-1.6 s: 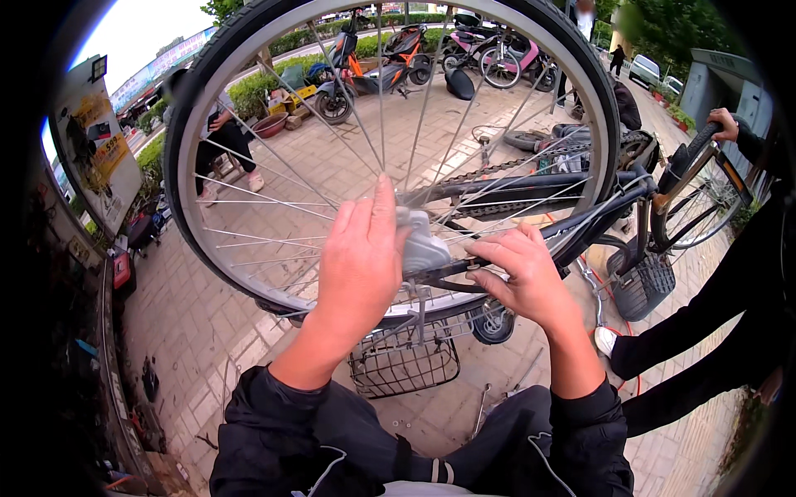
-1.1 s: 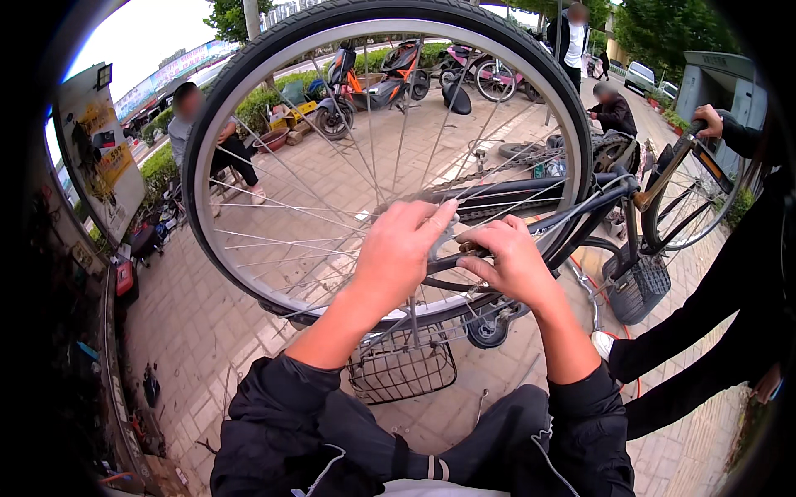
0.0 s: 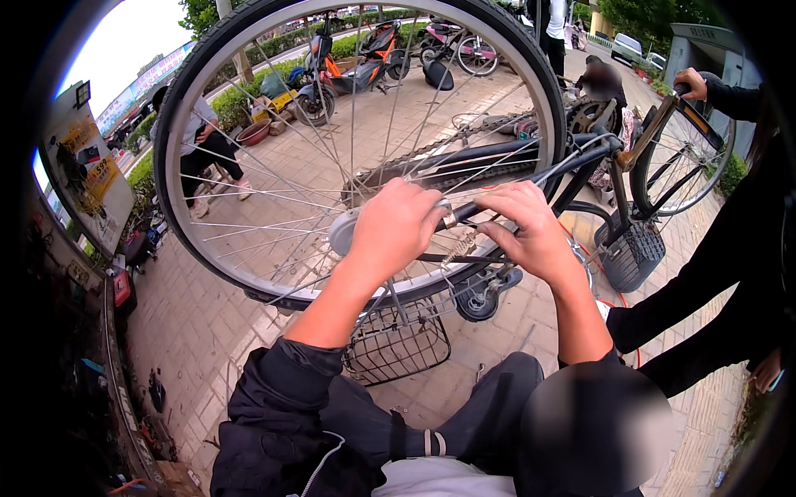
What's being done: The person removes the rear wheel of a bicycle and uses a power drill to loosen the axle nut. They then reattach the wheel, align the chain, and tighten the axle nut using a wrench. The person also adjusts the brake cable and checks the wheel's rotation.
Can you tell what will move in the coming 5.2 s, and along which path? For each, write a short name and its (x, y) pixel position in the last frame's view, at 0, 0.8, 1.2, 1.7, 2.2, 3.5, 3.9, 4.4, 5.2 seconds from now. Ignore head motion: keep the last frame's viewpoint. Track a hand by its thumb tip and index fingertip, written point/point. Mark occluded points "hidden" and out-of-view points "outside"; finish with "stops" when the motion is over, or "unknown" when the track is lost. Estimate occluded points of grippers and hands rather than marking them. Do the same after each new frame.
silver drum brake housing: (354, 232) (352, 235) (355, 234) (354, 230) hidden hidden hidden hidden (385, 231)
small metal nut: hidden hidden hidden hidden hidden hidden hidden (448, 394) (435, 316)
left hand: (442, 211)/(441, 198) (421, 219)/(418, 147) (420, 215)/(423, 158) (422, 210)/(432, 181) (428, 204)/(435, 182) (410, 375)/(408, 362) (420, 376)/(420, 363) (416, 377)/(416, 363) (423, 325)/(427, 313)
right hand: (484, 235)/(479, 210) (458, 190)/(446, 172) (455, 194)/(441, 184) (457, 191)/(446, 183) (511, 212)/(509, 188) (484, 378)/(482, 378) (468, 401)/(476, 405) (446, 393)/(450, 390) (438, 317)/(431, 323)

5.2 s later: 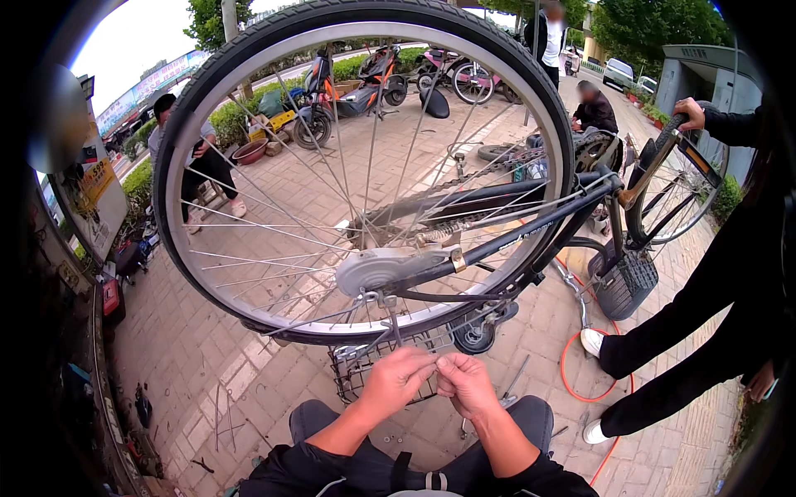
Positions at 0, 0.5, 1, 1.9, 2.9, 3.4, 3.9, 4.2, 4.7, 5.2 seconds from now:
metal band clamp: (456, 258) (456, 258) (456, 258) (450, 262) (452, 259) (450, 258) (451, 277) (469, 269) (448, 265) (455, 262)
small bolt: (435, 357) (448, 208) (410, 234) (450, 251) (454, 249) (451, 247) (449, 251) (448, 254) (447, 258) (455, 255)
small metal nut: (440, 360) (460, 361) (482, 295) (453, 268) (456, 258) (455, 256) (448, 282) (469, 271) (450, 267) (458, 262)
left hand: (429, 369)/(433, 359) (436, 220)/(438, 209) (396, 246)/(402, 237) (444, 230)/(443, 225) (447, 230)/(448, 226) (442, 230)/(441, 226) (442, 252)/(445, 248) (462, 250)/(466, 245) (445, 241)/(445, 237) (450, 239)/(450, 236)
right hand: (443, 361)/(436, 367) (468, 359)/(461, 344) (482, 300)/(479, 289) (458, 273)/(456, 267) (456, 266)/(448, 253) (456, 264)/(459, 253) (456, 288)/(459, 283) (471, 284)/(476, 284) (454, 273)/(459, 272) (459, 273)/(465, 271)

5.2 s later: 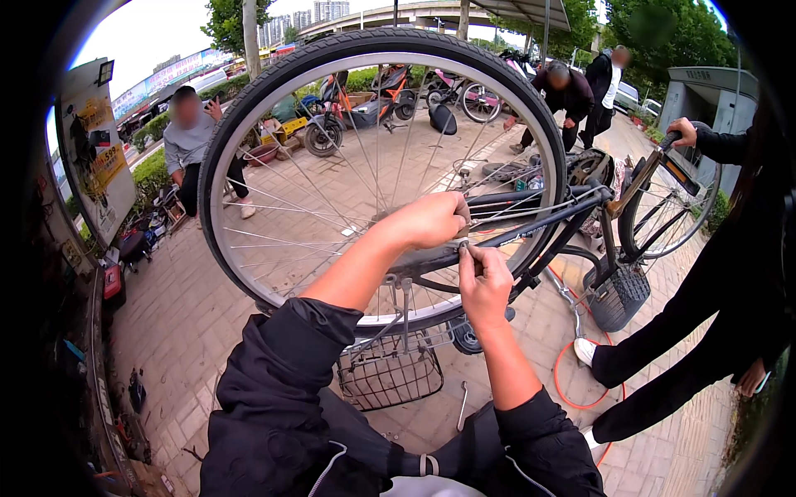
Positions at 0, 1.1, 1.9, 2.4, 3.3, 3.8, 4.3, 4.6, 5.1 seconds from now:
metal band clamp: (461, 247) (452, 226) hidden hidden hidden hidden hidden hidden hidden
small bolt: (463, 239) (453, 214) hidden hidden hidden (417, 107) outside outside outside
small metal nut: (465, 245) (455, 234) hidden hidden hidden (426, 98) outside outside outside
left hand: (460, 224)/(459, 223) (450, 211)/(449, 213) (437, 227)/(425, 231) (439, 236)/(428, 250) (452, 220)/(441, 243) (406, 103)/(419, 129) outside outside outside
right hand: (465, 254)/(471, 253) (460, 236)/(453, 243) (457, 249)/(447, 254) (457, 226)/(454, 229) (457, 215)/(448, 225) (436, 98)/(433, 96) outside outside outside

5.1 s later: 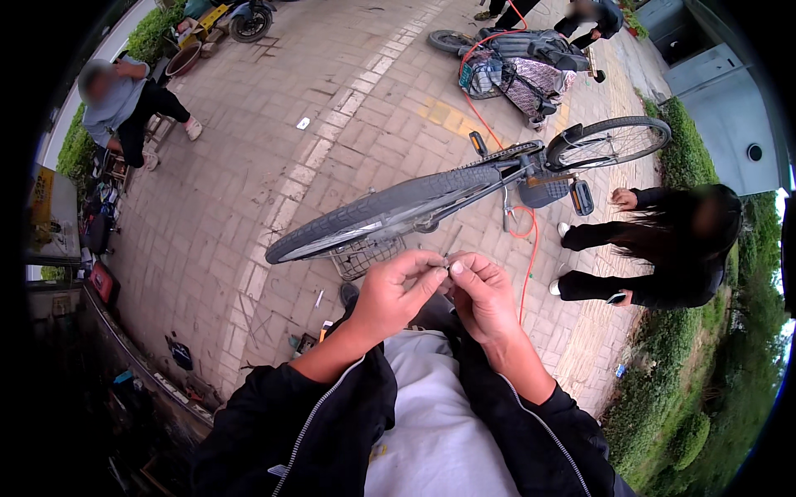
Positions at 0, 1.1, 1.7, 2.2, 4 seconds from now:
small bolt: (445, 265) (438, 239) hidden hidden hidden
small metal nut: (450, 265) (445, 235) hidden hidden hidden
left hand: (438, 274)/(440, 264) (443, 251)/(430, 241) (441, 244)/(436, 248) (439, 243)/(435, 243) (438, 250)/(436, 246)
right hand: (457, 264)/(449, 271) (444, 231)/(442, 236) (442, 234)/(443, 233) (443, 235)/(443, 234) (448, 243)/(444, 246)

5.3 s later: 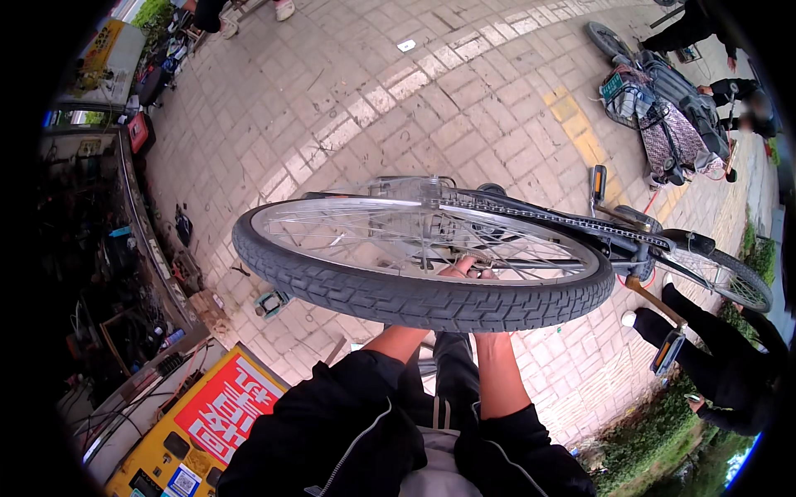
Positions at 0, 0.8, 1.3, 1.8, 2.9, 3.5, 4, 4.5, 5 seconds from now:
left hand: (473, 280)/(470, 272) (468, 272)/(465, 262) (457, 276)/(453, 261) (475, 270)/(467, 257) (465, 281)/(460, 257) (468, 280)/(459, 259) (466, 280)/(461, 257) (465, 287)/(459, 261) (469, 272)/(458, 250)
right hand: (488, 277)/(482, 272) (489, 279)/(476, 268) (489, 270)/(466, 264) (480, 259)/(466, 251) (472, 263)/(458, 263) (472, 262)/(458, 262) (470, 261)/(459, 261) (474, 267)/(459, 267) (477, 257)/(470, 256)

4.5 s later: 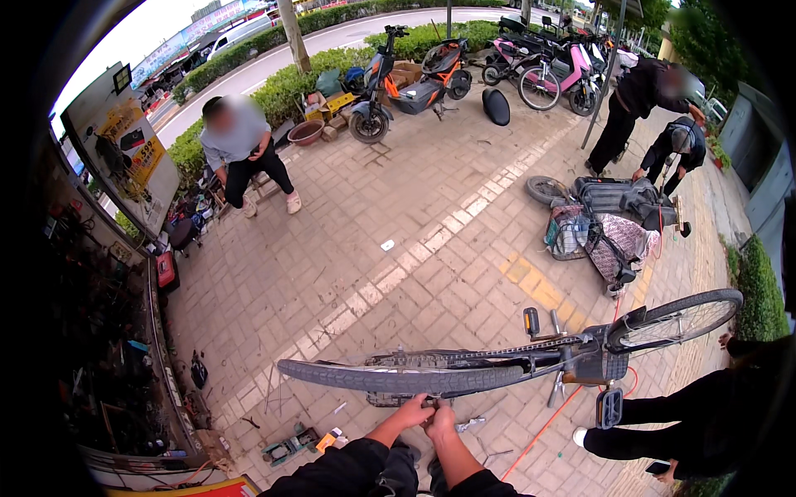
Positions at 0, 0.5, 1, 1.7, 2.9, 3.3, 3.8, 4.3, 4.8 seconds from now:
metal band clamp: (429, 401) (432, 393) (434, 393) (442, 387) (427, 391) (431, 394) (433, 385) stops
left hand: (435, 410)/(431, 396) (435, 399)/(428, 388) (436, 400)/(431, 381) (446, 392)/(440, 385) (435, 398)/(427, 383) (439, 400)/(431, 386) (440, 416)/(428, 386) (360, 460)/(355, 455) (365, 404)/(364, 396)
right hand: (441, 399)/(430, 399) (440, 389)/(434, 389) (445, 388)/(438, 389) (453, 381)/(448, 384) (438, 386)/(431, 388) (442, 389)/(435, 390) (454, 408)/(451, 410) (470, 443)/(472, 436) (412, 433)/(409, 436)

